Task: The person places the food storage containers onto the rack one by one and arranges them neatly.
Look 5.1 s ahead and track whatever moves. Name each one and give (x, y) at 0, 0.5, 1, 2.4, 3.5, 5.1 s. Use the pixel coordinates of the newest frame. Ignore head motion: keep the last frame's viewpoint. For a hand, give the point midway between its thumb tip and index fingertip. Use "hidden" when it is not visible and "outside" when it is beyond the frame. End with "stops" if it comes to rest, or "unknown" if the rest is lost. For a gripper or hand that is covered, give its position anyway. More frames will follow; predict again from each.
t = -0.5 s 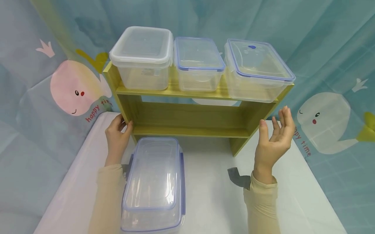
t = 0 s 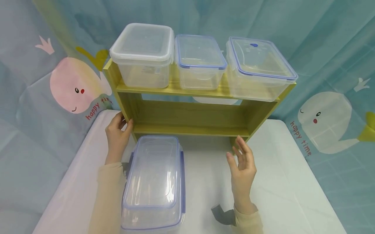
shallow clear container with light blue rim: (154, 174) (154, 174) (154, 174) (154, 174) (163, 181) (194, 140)
right hand: (231, 147) (193, 174) (177, 186) (167, 192) (176, 191) (204, 161)

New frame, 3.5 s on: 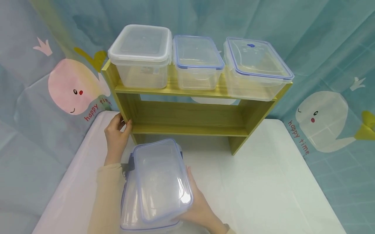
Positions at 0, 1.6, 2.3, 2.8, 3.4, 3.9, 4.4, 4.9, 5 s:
shallow clear container with light blue rim: (162, 181) (192, 139) (180, 125) (172, 120) (162, 118) stops
right hand: (175, 191) (202, 161) (190, 139) (180, 131) (176, 131) (184, 169) (175, 200) stops

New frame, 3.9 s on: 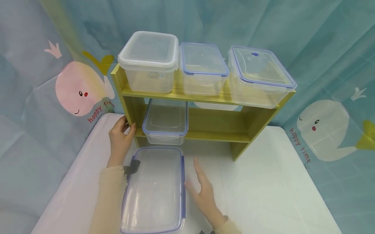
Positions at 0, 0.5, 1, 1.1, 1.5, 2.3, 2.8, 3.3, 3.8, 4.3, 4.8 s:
large clear container with dark blue side latches: (154, 191) (154, 191) (156, 192) (157, 192) (175, 198) hidden hidden (193, 198) (226, 196) hidden hidden
right hand: (186, 173) (176, 203) (175, 202) (177, 201) (197, 205) unknown

